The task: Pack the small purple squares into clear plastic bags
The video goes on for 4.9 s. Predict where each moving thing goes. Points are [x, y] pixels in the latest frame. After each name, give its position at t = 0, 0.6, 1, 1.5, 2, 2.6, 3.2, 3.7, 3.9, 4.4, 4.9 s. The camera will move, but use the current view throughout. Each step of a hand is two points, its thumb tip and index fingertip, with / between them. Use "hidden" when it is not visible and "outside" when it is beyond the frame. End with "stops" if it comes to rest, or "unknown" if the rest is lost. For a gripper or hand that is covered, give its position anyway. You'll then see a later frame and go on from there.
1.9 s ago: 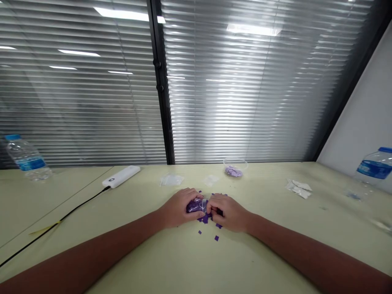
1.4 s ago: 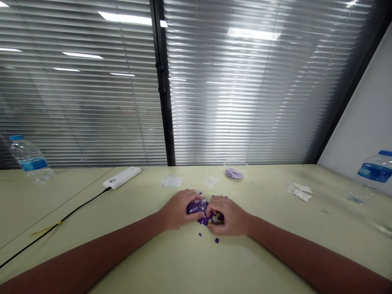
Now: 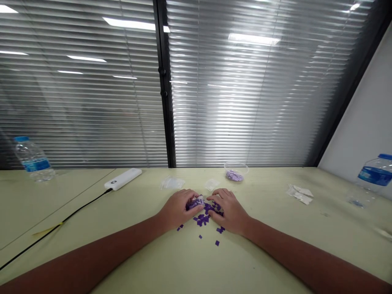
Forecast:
clear plastic bag of purple squares: [195, 203] [197, 205] [197, 209] [198, 212] [198, 212] [198, 208] [198, 211] stops
left hand: [203, 207]/[200, 201] [203, 210]/[201, 203] [205, 216]/[202, 206] [206, 222]/[207, 210] [207, 225]/[209, 209] [205, 214]/[206, 206] [206, 221]/[205, 210] stops
right hand: [211, 212]/[207, 201] [211, 210]/[214, 214] [212, 208]/[211, 211] [210, 212]/[208, 216] [210, 215]/[208, 218] [210, 211]/[208, 213] [209, 212]/[209, 215] stops

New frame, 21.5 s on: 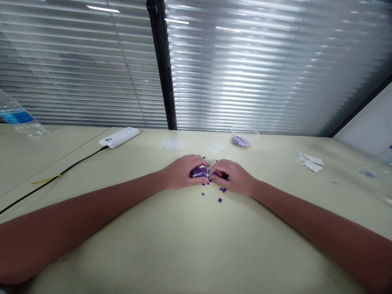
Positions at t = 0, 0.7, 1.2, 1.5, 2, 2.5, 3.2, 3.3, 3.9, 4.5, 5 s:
right hand: [214, 177]/[213, 179] [214, 177]/[213, 179] [213, 177]/[213, 179] [213, 177]/[212, 179] [213, 177]/[213, 179] [213, 177]/[212, 179] [212, 178]/[212, 179] [212, 177]/[212, 178] [212, 177]/[212, 178] [214, 175]/[208, 174] [213, 178]/[203, 174]

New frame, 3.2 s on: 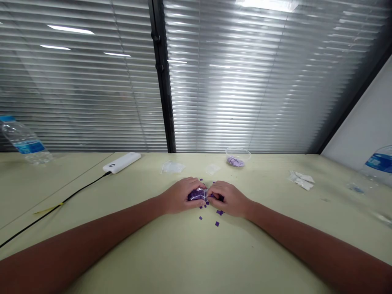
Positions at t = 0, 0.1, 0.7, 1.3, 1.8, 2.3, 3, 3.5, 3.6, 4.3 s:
right hand: [211, 200]/[210, 201] [211, 200]/[211, 201] [211, 200]/[211, 201] [212, 198]/[207, 197] [211, 201]/[202, 196] [210, 198]/[205, 199] [213, 196]/[208, 196] [213, 203]/[204, 200] [213, 203]/[204, 201] [212, 201]/[208, 202]

